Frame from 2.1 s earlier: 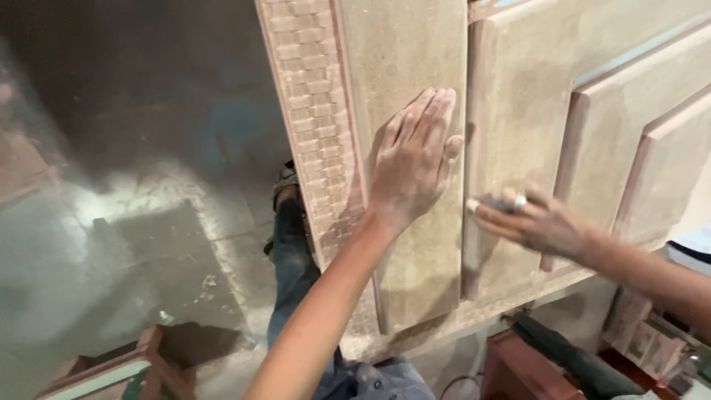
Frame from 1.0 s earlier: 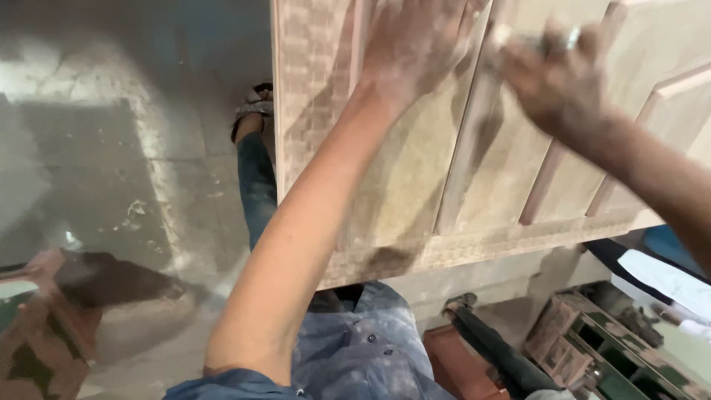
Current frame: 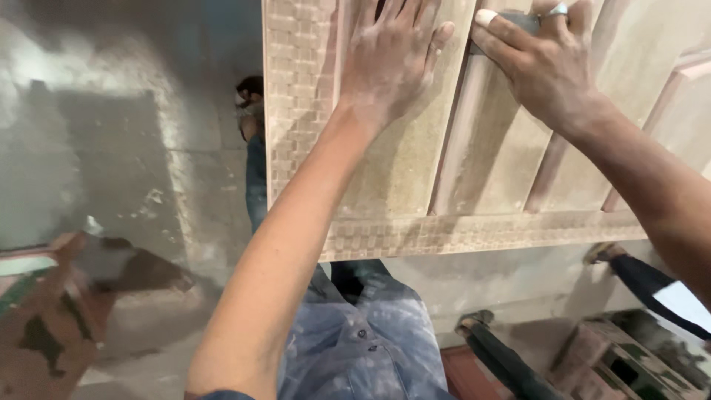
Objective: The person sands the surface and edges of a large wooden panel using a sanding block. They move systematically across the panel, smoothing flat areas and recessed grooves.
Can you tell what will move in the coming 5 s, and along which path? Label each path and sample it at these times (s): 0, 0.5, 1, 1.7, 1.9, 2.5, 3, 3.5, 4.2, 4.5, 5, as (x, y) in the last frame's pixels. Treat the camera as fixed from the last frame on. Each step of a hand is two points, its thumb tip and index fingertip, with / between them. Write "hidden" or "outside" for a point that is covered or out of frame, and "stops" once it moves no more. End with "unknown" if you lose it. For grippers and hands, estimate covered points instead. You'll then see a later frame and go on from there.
dark folded sandpaper block: (515, 23) (503, 313) (429, 267) (384, 235) (434, 114) outside outside outside outside outside outside
left hand: (450, 31)/outside (446, 138)/(473, 100) (440, 124)/(463, 98) (479, 7)/outside outside outside outside outside outside outside outside
right hand: (501, 84)/(479, 71) (499, 329)/(478, 292) (426, 316)/(440, 276) (389, 215)/(423, 200) (435, 108)/(470, 106) outside outside outside outside outside outside

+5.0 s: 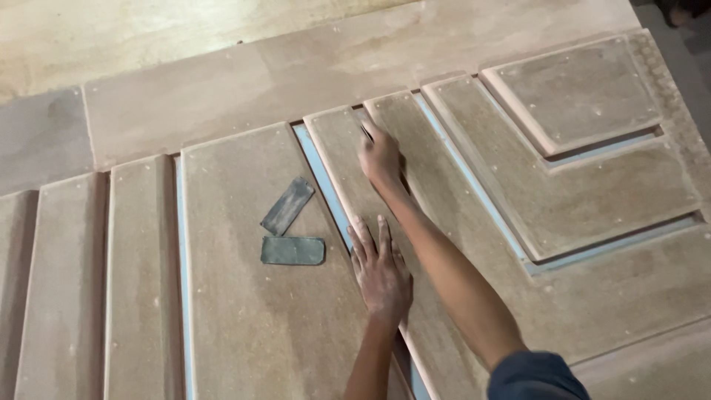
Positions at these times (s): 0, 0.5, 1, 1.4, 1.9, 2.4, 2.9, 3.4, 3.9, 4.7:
dark folded sandpaper block: (366, 131) (442, 243) (389, 121) (391, 117) (378, 92) (384, 87) (392, 96) (405, 115) (395, 124) (507, 346)
right hand: (364, 129)/(363, 117) (434, 226)/(424, 213) (407, 141)/(392, 146) (399, 127)/(385, 120) (403, 117)/(379, 115) (413, 96)/(388, 100) (415, 107)/(383, 119) (421, 139)/(396, 140) (421, 152)/(405, 151) (536, 361)/(501, 336)

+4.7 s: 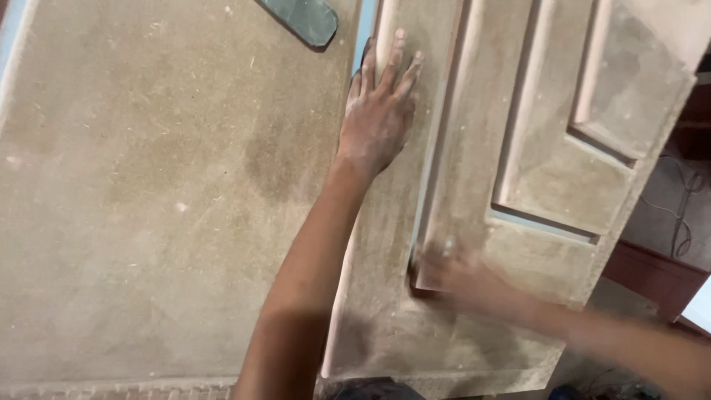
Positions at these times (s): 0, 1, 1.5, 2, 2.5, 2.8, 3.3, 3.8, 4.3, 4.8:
dark folded sandpaper block: (431, 258) (400, 112) (413, 118) (411, 147) outside outside outside (419, 52) outside (392, 86)
left hand: (406, 105)/(413, 59) (375, 279)/(348, 257) (381, 280)/(355, 263) (383, 279)/(360, 267) (353, 254)/(328, 244) (357, 252)/(332, 242) (384, 272)/(359, 261) (383, 279)/(359, 262) (369, 280)/(341, 260) (364, 314)/(340, 290)
right hand: (448, 279)/(431, 248) (415, 135)/(374, 125) (440, 138)/(387, 129) (438, 149)/(382, 148) (446, 0)/outside outside outside (432, 80)/(407, 73) (447, 48)/(413, 41) (405, 135)/(376, 120)

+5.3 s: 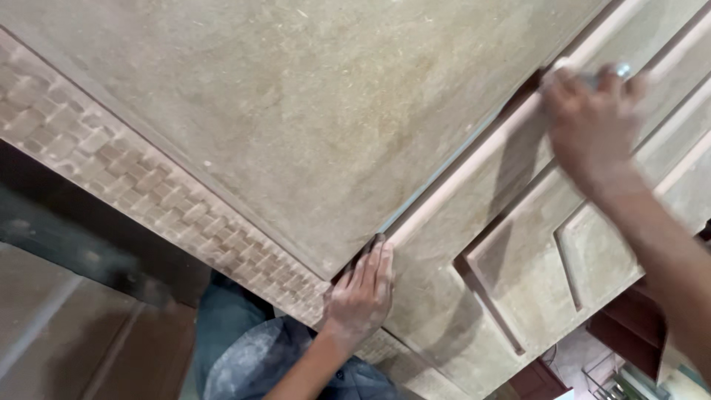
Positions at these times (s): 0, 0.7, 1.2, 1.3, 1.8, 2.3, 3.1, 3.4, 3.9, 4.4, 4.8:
dark folded sandpaper block: (583, 81) (409, 247) (451, 215) (456, 206) (388, 287) (433, 235) (446, 213) (403, 250) (399, 352) (326, 262) (354, 255)
left hand: (387, 273)/(383, 246) (360, 325)/(350, 294) (323, 345)/(309, 312) (328, 346)/(311, 313) (355, 347)/(336, 305) (375, 338)/(353, 291) (385, 332)/(362, 283) (379, 305)/(362, 260) (411, 239)/(402, 206) (387, 268)/(411, 252) (323, 238)/(360, 245)
right hand: (547, 115)/(532, 99) (431, 256)/(408, 231) (430, 253)/(412, 230) (436, 250)/(414, 226) (410, 300)/(385, 270) (450, 254)/(421, 228) (454, 236)/(432, 204) (421, 283)/(412, 264) (396, 354)/(406, 333) (352, 277)/(352, 265) (386, 294)/(374, 283)

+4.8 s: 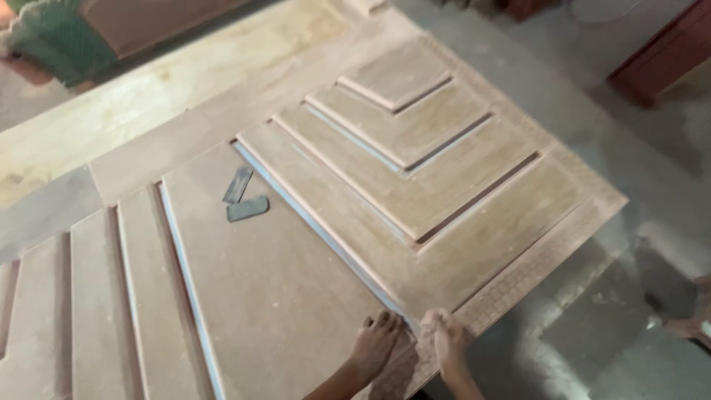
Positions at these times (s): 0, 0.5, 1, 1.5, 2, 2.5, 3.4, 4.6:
dark folded sandpaper block: (402, 322) (407, 332) (376, 309) (333, 263) (287, 215) (273, 194) (318, 234) (207, 254)
worn gray sandpaper piece: (238, 184) (238, 184) (238, 184) (238, 184) (227, 176) (206, 162) (206, 162) hidden
green rounded sandpaper piece: (248, 209) (248, 209) (248, 209) (248, 209) (216, 206) (209, 208) (206, 213) (206, 213)
left hand: (388, 342)/(396, 318) (389, 344)/(394, 323) (365, 326)/(370, 305) (311, 281)/(323, 259) (268, 232)/(287, 220) (253, 198)/(264, 185) (312, 244)/(316, 230) (242, 265)/(216, 256)
right hand: (425, 306)/(418, 313) (411, 249)/(418, 241) (406, 240)/(413, 236) (411, 250)/(416, 245) (421, 274)/(423, 261) (422, 280)/(426, 272) (421, 273)/(424, 258) (416, 259)/(419, 252)

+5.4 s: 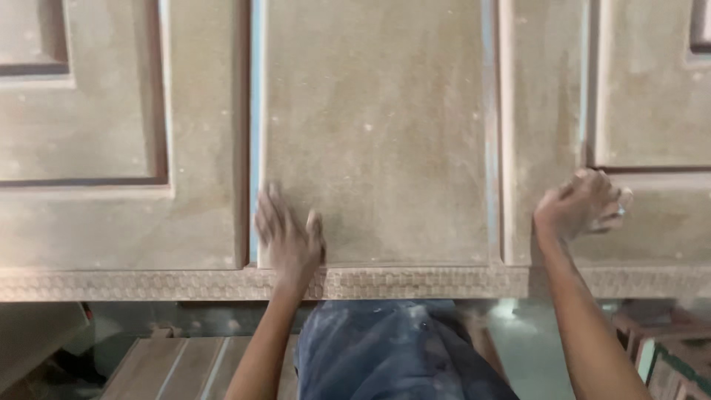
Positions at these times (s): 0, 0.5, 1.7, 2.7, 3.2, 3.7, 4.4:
dark folded sandpaper block: (272, 198) (260, 226) (366, 284) (462, 269) (556, 264) outside outside
left hand: (318, 205)/(275, 177) (327, 237)/(291, 212) (365, 318)/(375, 289) (452, 280)/(455, 267) (538, 269)/(559, 259) outside (708, 251)/outside
right hand: (570, 185)/(579, 178) (579, 187)/(584, 176) (500, 271)/(507, 263) (473, 317)/(468, 306) (606, 300)/(601, 294) outside/(708, 278) outside/(710, 271)

